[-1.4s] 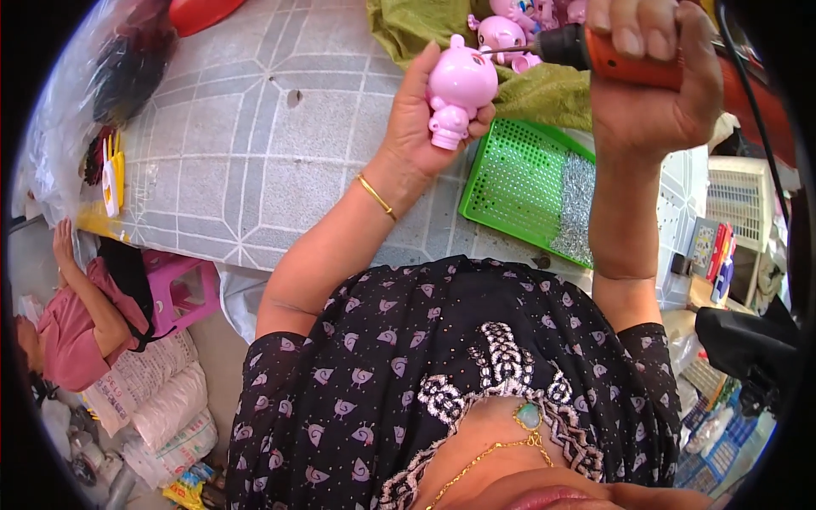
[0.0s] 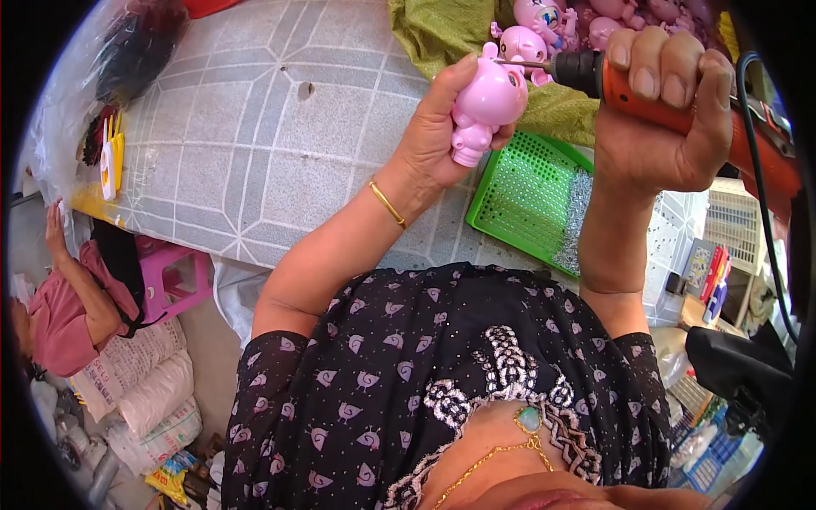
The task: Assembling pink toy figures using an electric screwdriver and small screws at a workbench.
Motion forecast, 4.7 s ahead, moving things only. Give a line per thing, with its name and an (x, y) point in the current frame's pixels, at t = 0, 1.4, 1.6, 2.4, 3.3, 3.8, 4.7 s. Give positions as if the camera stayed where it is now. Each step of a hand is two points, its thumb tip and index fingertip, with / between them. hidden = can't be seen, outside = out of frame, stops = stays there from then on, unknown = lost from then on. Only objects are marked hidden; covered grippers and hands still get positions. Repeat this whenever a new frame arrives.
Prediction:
pink toy figure: (486, 106) (486, 99) (490, 98) (482, 107) (478, 107) (449, 90) (449, 91)
orange electric screwdriver: (682, 112) (681, 147) (691, 132) (697, 124) (688, 124) (653, 179) (632, 153)
left hand: (459, 51)/(507, 76) (463, 56)/(505, 56) (483, 64)/(505, 49) (449, 56)/(511, 74) (441, 50)/(506, 71) (414, 38)/(473, 48) unknown
right hand: (725, 91)/(707, 77) (753, 165)/(728, 142) (756, 134)/(734, 115) (772, 142)/(748, 107) (771, 155)/(749, 116) (646, 142)/(640, 146) (605, 110)/(611, 112)

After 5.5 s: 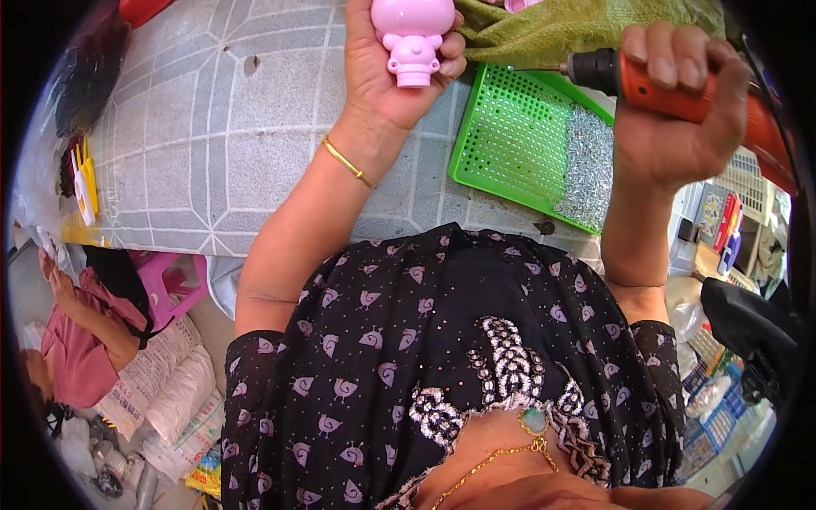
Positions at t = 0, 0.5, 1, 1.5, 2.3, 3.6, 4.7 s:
orange electric screwdriver: (689, 94) (634, 49) (631, 49) (634, 57) (626, 82) (624, 83) (608, 94)

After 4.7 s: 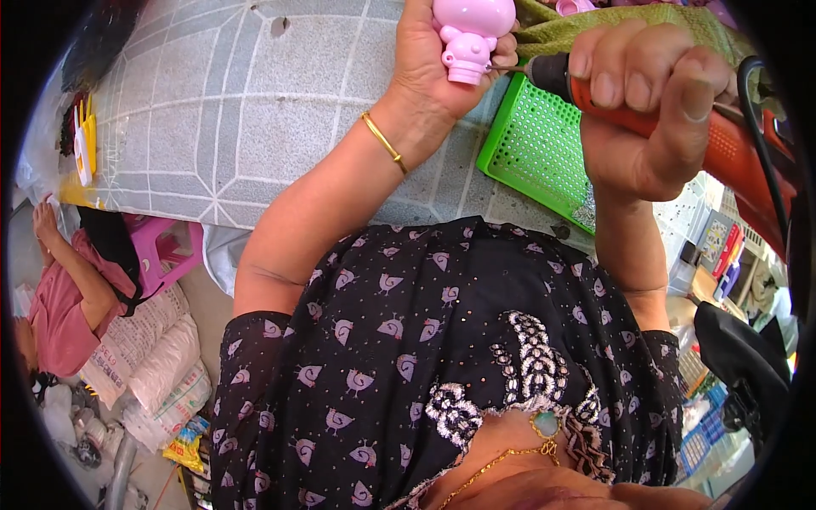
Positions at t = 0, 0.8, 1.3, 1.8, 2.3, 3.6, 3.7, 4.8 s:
pink toy figure: (472, 27) (464, 19) (455, 21) (453, 21) (460, 20) (480, 23) (479, 22) (483, 16)
orange electric screwdriver: (676, 121) (707, 112) (678, 93) (671, 92) (697, 100) (663, 61) (663, 60) (710, 83)
right hand: (711, 99)/(681, 80) (756, 107)/(717, 99) (645, 41)/(658, 42) (661, 61)/(669, 54) (710, 69)/(695, 75) unknown

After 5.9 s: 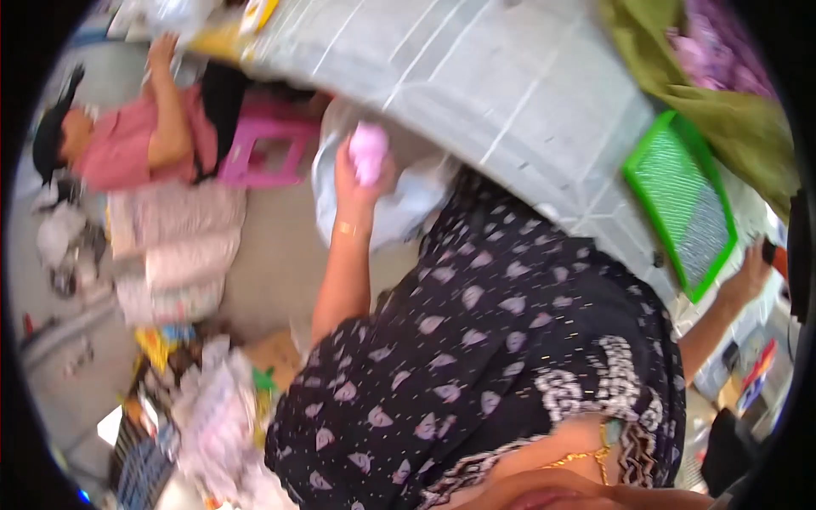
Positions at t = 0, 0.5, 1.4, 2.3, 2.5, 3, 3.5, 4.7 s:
pink toy figure: hidden (733, 63) (733, 63) (701, 42) (695, 39) (721, 40) (693, 66) (650, 66)
left hand: (345, 136)/(364, 132) (401, 139)/(412, 135) (443, 164)/(442, 157) (370, 131)/(349, 113) (399, 104)/(372, 73) outside/(681, 39) (724, 104)/(708, 41) (617, 22)/(662, 41)

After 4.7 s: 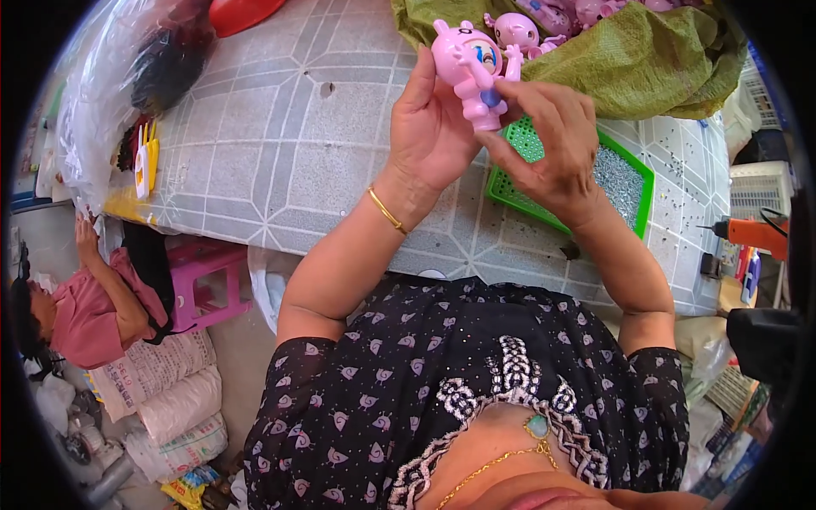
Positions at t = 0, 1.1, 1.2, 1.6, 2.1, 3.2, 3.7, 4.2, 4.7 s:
orange electric screwdriver: (755, 233) (755, 233) (755, 233) (755, 233) (755, 233) (755, 233) (748, 212) (717, 192) (683, 134)
pink toy figure: (471, 71) (468, 80) (467, 80) (457, 80) (481, 63) (471, 78) (417, 71) (441, 86) (446, 81)
left hand: (412, 51)/(469, 37) (402, 59)/(488, 44) (399, 59)/(488, 44) (398, 55)/(454, 33) (392, 51)/(463, 31) (421, 65)/(478, 40) (380, 55)/(448, 40) (404, 58)/(470, 54) (411, 52)/(473, 55)
right hand: (491, 132)/(502, 87) (499, 119)/(478, 119) (497, 119)/(478, 117) (489, 124)/(467, 111) (537, 96)/(478, 108) (495, 151)/(477, 152) (771, 214)/(773, 208) (738, 170)/(730, 153) (722, 135)/(693, 80)

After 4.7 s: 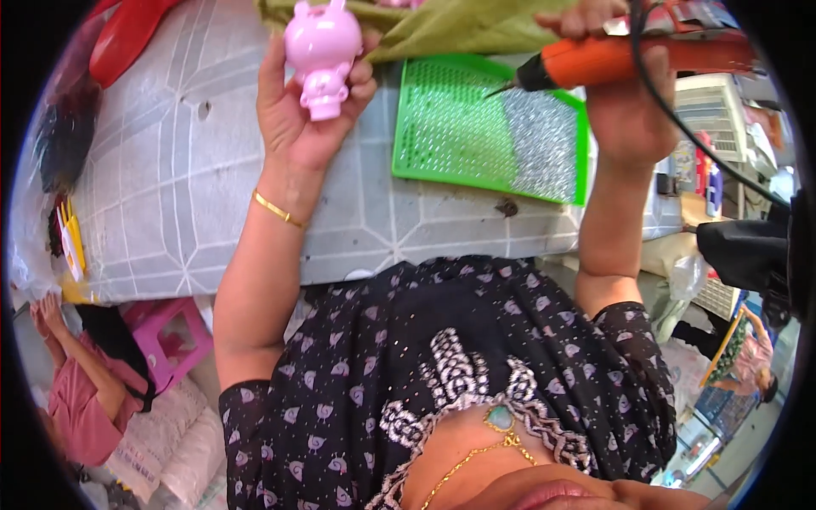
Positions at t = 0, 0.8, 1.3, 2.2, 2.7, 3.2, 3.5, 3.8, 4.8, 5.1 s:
orange electric screwdriver: (625, 59) (676, 67) (652, 77) (566, 50) (592, 44) outside outside outside outside outside
pink toy figure: (323, 59) (321, 59) (320, 60) (336, 76) (343, 71) (356, 67) (359, 67) stops
left hand: (270, 40)/(347, 21) (274, 43)/(339, 27) (270, 41)/(329, 22) (270, 36)/(348, 21) (280, 34)/(349, 20) (307, 33)/(361, 34) (313, 33)/(363, 33) (309, 40)/(365, 35) (301, 43)/(372, 31) (303, 44)/(370, 31)
right hand: (676, 57)/outside (665, 98)/(657, 19) (664, 57)/(645, 34) (543, 18)/(550, 12) (574, 8)/outside unknown

